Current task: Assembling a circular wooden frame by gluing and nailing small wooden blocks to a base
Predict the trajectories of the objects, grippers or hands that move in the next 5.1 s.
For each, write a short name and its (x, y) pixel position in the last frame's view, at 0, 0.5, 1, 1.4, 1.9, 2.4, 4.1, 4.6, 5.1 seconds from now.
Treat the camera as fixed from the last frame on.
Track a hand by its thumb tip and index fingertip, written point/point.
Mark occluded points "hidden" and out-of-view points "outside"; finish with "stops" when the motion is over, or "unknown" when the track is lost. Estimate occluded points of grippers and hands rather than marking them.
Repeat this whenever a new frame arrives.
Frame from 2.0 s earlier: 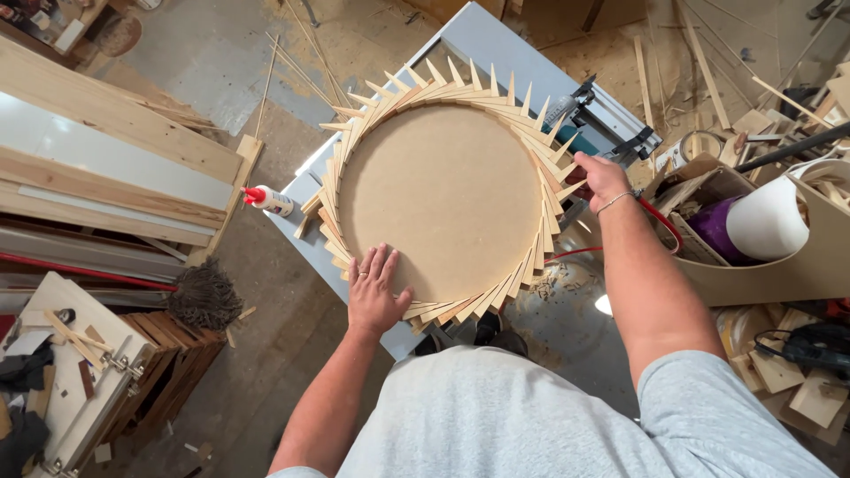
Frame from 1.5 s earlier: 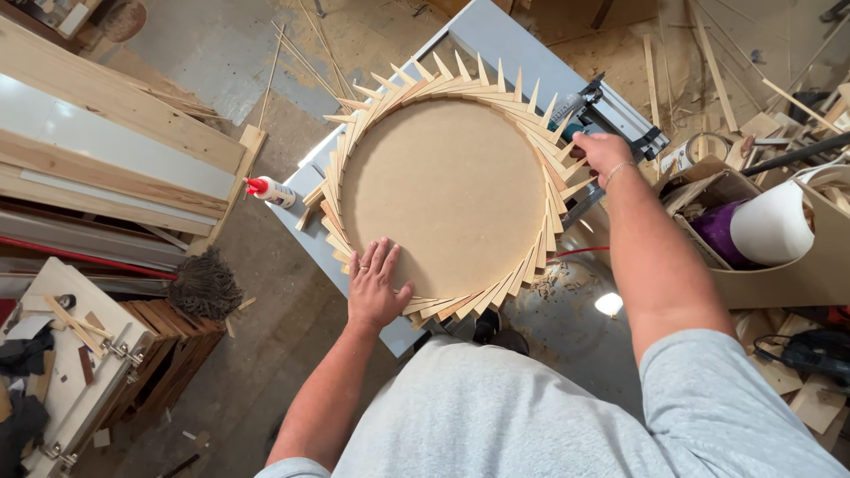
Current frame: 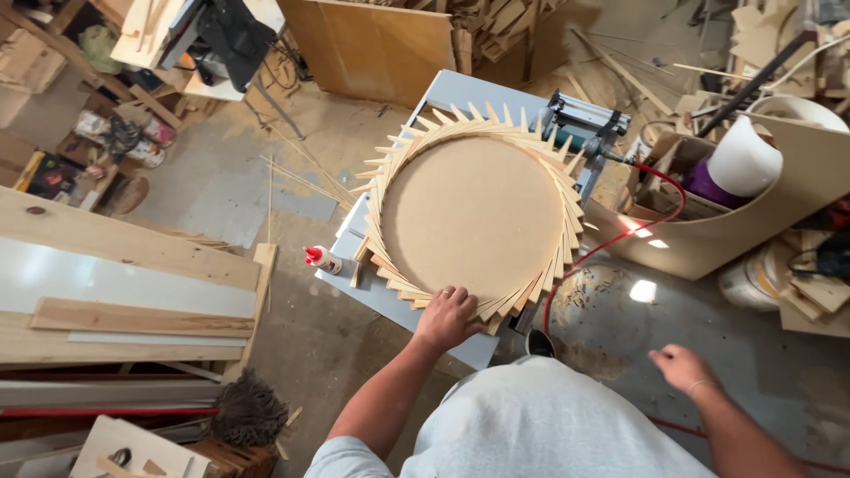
left hand: (488, 327)/(471, 308) (482, 332)/(467, 311) (426, 290)/(399, 254) (481, 342)/(452, 296) (559, 334)/(533, 285) (573, 278)/(550, 253) unknown
right hand: (650, 351)/(658, 362) (660, 445)/(666, 458) (655, 470)/outside (667, 460)/(672, 477) (683, 422)/(689, 438) (756, 423)/(756, 441) outside outside outside

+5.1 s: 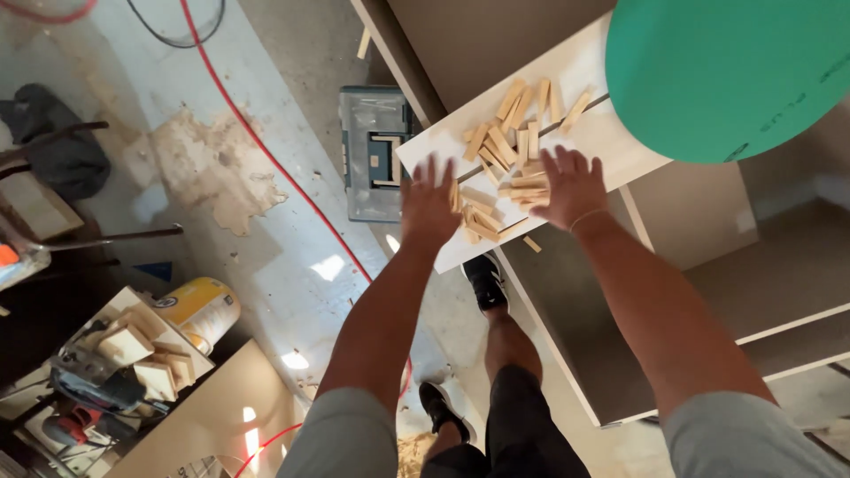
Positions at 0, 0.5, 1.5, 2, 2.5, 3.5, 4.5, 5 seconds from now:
handful of small wooden wedges: (491, 146) (495, 151) (489, 149) (478, 176) (443, 235) outside outside outside
handful of small wooden wedges: (527, 187) (518, 183) (523, 165) (526, 163) (540, 149) outside outside outside
left hand: (462, 215)/(451, 163) (480, 171)/(495, 141) (497, 164)/(485, 138) (492, 192)/(474, 173) (458, 246)/(444, 229) outside outside (411, 437)/(414, 428)
right hand: (532, 212)/(545, 155) (531, 206)/(525, 158) (519, 184)/(531, 140) (519, 186)/(534, 150) (524, 175)/(541, 153) outside outside (407, 468)/(401, 465)

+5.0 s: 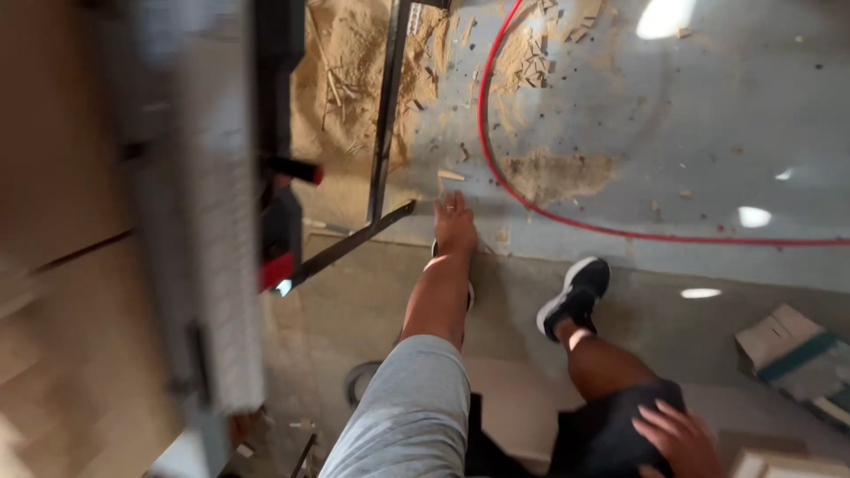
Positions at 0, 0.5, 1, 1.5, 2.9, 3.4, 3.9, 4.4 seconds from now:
single small wooden wedge: (452, 175) (462, 186) (358, 226) outside outside stops
left hand: (468, 220)/(468, 213) (460, 196)/(458, 188) (524, 383)/(525, 371) outside outside outside outside outside
right hand: (638, 455)/(625, 423) (619, 411)/(610, 391) (605, 378)/(598, 357) (526, 374)/(553, 328) outside outside outside outside

